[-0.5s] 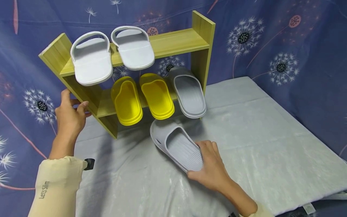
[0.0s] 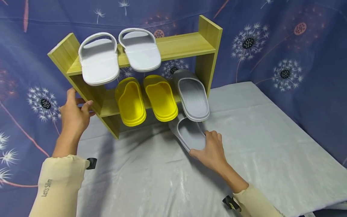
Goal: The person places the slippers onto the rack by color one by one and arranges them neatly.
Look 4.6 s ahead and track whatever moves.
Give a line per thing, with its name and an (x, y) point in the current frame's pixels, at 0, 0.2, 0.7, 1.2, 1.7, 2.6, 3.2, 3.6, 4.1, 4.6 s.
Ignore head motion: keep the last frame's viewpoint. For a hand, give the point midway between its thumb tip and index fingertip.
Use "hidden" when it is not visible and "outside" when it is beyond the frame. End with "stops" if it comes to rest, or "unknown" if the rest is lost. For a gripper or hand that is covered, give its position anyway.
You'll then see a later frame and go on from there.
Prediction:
gray slipper: (188, 133) (187, 130) (184, 125) (180, 121) (179, 121) (173, 124) stops
right hand: (201, 143) (200, 139) (193, 127) (189, 124) (185, 125) (175, 128) (185, 120) (199, 120) (203, 109) (199, 106)

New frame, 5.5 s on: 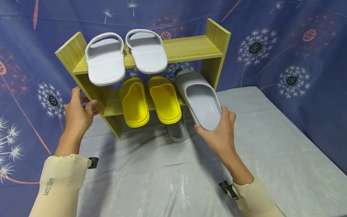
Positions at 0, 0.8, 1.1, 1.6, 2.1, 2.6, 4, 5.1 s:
gray slipper: (200, 100) (218, 132) (219, 137) (212, 141) (201, 130) (198, 124) (193, 117) (193, 115)
right hand: (212, 116) (234, 153) (236, 158) (227, 157) (212, 145) (207, 137) (197, 128) (197, 124)

